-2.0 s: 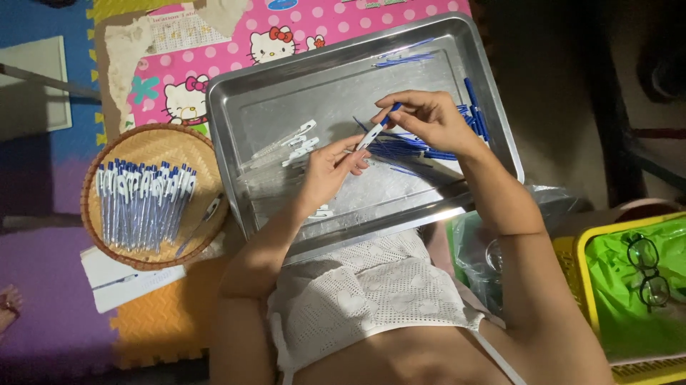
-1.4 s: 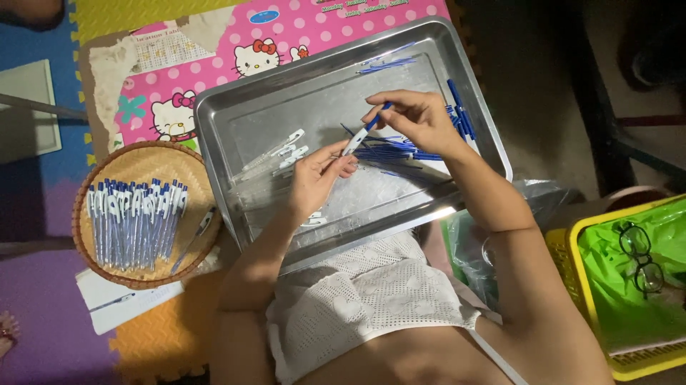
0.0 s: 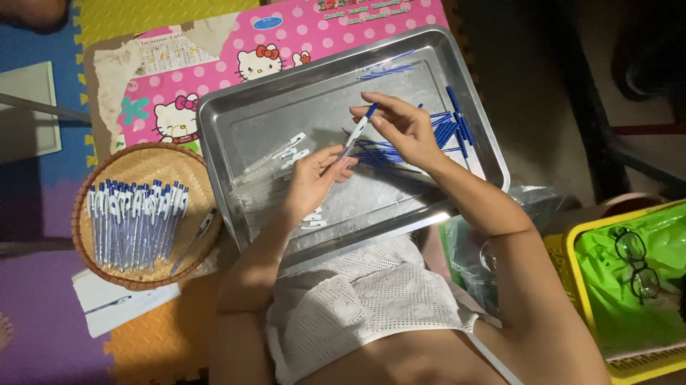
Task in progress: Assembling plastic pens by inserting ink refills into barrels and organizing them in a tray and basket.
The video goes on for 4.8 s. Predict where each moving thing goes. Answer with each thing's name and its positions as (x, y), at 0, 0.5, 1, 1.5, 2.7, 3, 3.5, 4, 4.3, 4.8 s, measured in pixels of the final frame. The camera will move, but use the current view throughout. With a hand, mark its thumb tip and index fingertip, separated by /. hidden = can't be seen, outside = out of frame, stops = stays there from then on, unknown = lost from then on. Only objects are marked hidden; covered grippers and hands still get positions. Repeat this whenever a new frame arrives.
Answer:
left hand: (347, 161)/(347, 147) (350, 159)/(348, 141) (348, 161)/(350, 146) (358, 160)/(353, 148) (354, 158)/(358, 152) (351, 158)/(354, 145) (352, 154)/(356, 150) (350, 154)/(356, 142) (348, 152)/(353, 139) (356, 149)/(358, 139)
right hand: (370, 120)/(361, 96) (349, 147)/(348, 91) (342, 152)/(337, 133) (371, 118)/(349, 132) (374, 109)/(344, 135) (347, 147)/(344, 133) (380, 107)/(344, 137) (346, 143)/(345, 132) (360, 132)/(344, 137) (357, 130)/(348, 139)

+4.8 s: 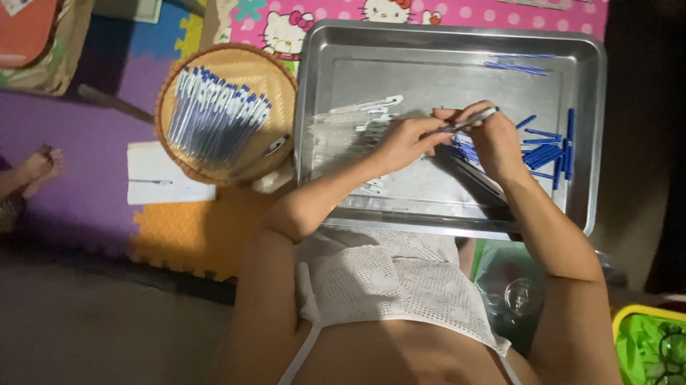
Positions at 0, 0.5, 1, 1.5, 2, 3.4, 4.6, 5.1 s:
clear pen with white clip and blue button: (465, 123) (454, 112) (257, 135) (258, 130) (263, 129) hidden hidden hidden
clear pen with white clip and blue button: (262, 156) (262, 156) (262, 156) (262, 134) (270, 130) (277, 138) stops
left hand: (445, 136)/(451, 127) (426, 127)/(442, 107) (266, 149)/(261, 124) (260, 143)/(248, 131) (262, 142)/(260, 129) (430, 135)/(422, 124) (427, 125)/(438, 120) (426, 128)/(440, 125)
right hand: (469, 116)/(453, 122) (472, 123)/(475, 84) (481, 100)/(482, 68) (517, 87)/(526, 51) (525, 86)/(534, 53) (465, 137)/(474, 128) (511, 123)/(511, 115) (496, 128)/(500, 120)

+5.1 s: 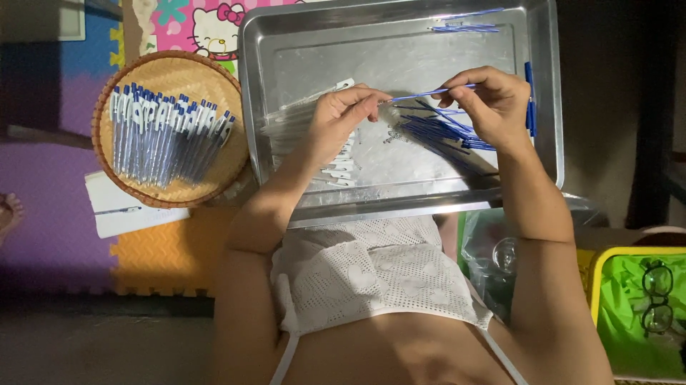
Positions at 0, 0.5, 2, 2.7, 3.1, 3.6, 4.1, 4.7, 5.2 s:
clear pen barrel with white clip: hidden hidden (365, 92) (384, 109) (385, 104) (366, 98) (363, 95) (384, 119) (393, 125)
thin blue ink refill: (431, 93) (426, 96) (448, 78) (445, 78) hidden hidden hidden hidden hidden
left hand: (376, 107)/(389, 102) (380, 106)/(386, 97) (370, 100)/(374, 84) (385, 114)/(393, 100) (385, 111)/(392, 96) (367, 87)/(381, 77) (367, 91)/(386, 86) (394, 126)/(405, 120) (397, 128)/(418, 122)
right hand: (449, 94)/(452, 85) (441, 99)/(443, 90) (443, 79)/(428, 75) (427, 86)/(441, 50) (430, 97)/(408, 53) (499, 86)/(493, 71) (447, 91)/(451, 79) (457, 88)/(447, 82) (460, 83)/(453, 76)

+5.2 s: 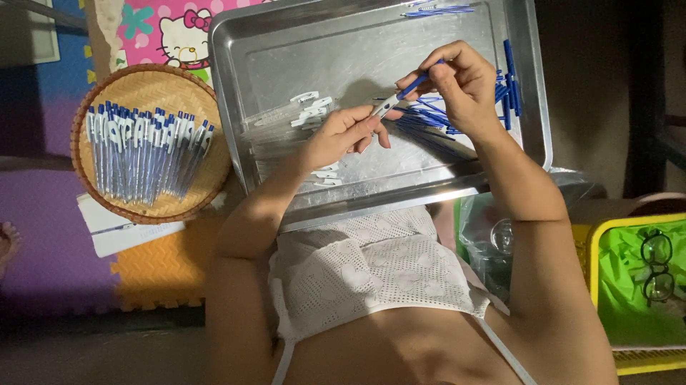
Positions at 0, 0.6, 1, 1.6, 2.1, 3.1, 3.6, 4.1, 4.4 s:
clear pen barrel with white clip: (372, 119) (374, 121) (377, 117) (384, 125) (390, 111) (412, 142) (412, 143) (401, 128) (393, 114)
blue pen plunger tube: (420, 80) (418, 85) (407, 90) (409, 103) (421, 74) (443, 110) (441, 112) (422, 91) (412, 79)
left hand: (376, 122)/(396, 114) (379, 132)/(398, 118) (379, 127)/(398, 117) (384, 133)/(401, 133) (383, 134)/(404, 124) (399, 167)/(424, 158) (401, 167)/(425, 157) (392, 153)/(414, 138) (389, 134)/(399, 112)
right hand: (432, 71)/(426, 65) (428, 79)/(418, 69) (416, 86)/(405, 79) (421, 91)/(408, 95) (430, 82)/(426, 54) (451, 110)/(445, 103) (447, 109)/(445, 103) (439, 109)/(425, 91) (390, 125)/(397, 68)

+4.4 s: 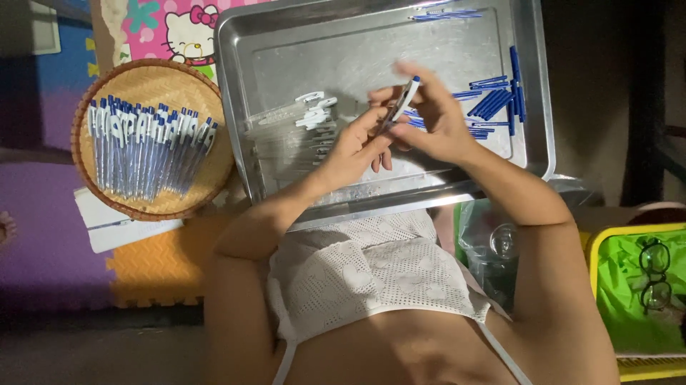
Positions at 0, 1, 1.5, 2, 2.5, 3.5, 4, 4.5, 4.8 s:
clear pen barrel with white clip: (394, 115) (392, 112) (401, 105) (281, 55) (120, 138) hidden hidden hidden hidden
blue pen plunger tube: (415, 80) (420, 76) (422, 75) (296, 2) hidden hidden hidden hidden hidden
left hand: (390, 135)/(400, 113) (393, 123)/(401, 136) (398, 123)/(395, 146) (282, 76)/(274, 50) (140, 149)/(129, 128) (380, 105)/(365, 89) (355, 102)/(349, 99) (286, 84)/(274, 85) (288, 88)/(279, 88)
right hand: (392, 127)/(400, 68) (418, 74)/(386, 100) (391, 106)/(397, 92) (461, 45)/(450, 20) (447, 47)/(441, 22) (552, 3)/(546, 2) (483, 12)/outside (443, 10)/outside (443, 8)/(447, 2)

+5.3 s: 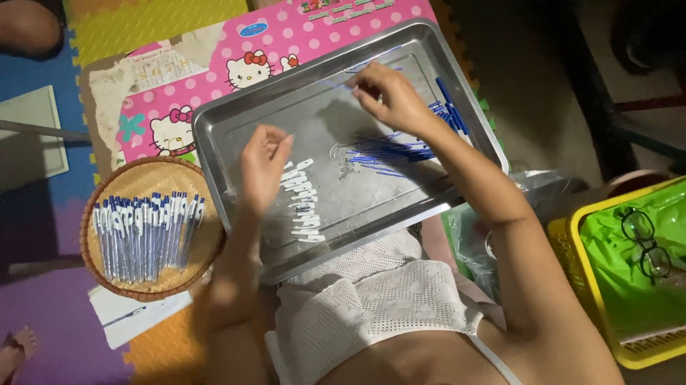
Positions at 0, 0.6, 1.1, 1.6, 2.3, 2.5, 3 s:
thin blue ink refill: (359, 84) (335, 133) (345, 146) (345, 127) (354, 126) (355, 133) (356, 119)
clear pen barrel with white clip: hidden hidden hidden hidden (283, 152) (295, 153) (322, 167)
small metal spring: (289, 138) (306, 135) (320, 152) (314, 138) (322, 134) (322, 142) hidden
left hand: (287, 142)/(280, 138) (301, 140)/(305, 133) (323, 155)/(317, 148) (313, 146)/(300, 125) (296, 151)/(290, 143) (313, 157)/(302, 141) (335, 168)/(335, 146)
right hand: (358, 93)/(353, 89) (346, 134)/(340, 130) (345, 150)/(339, 146) (348, 122)/(334, 123) (353, 126)/(345, 125) (350, 131)/(341, 130) (349, 124)/(346, 94)

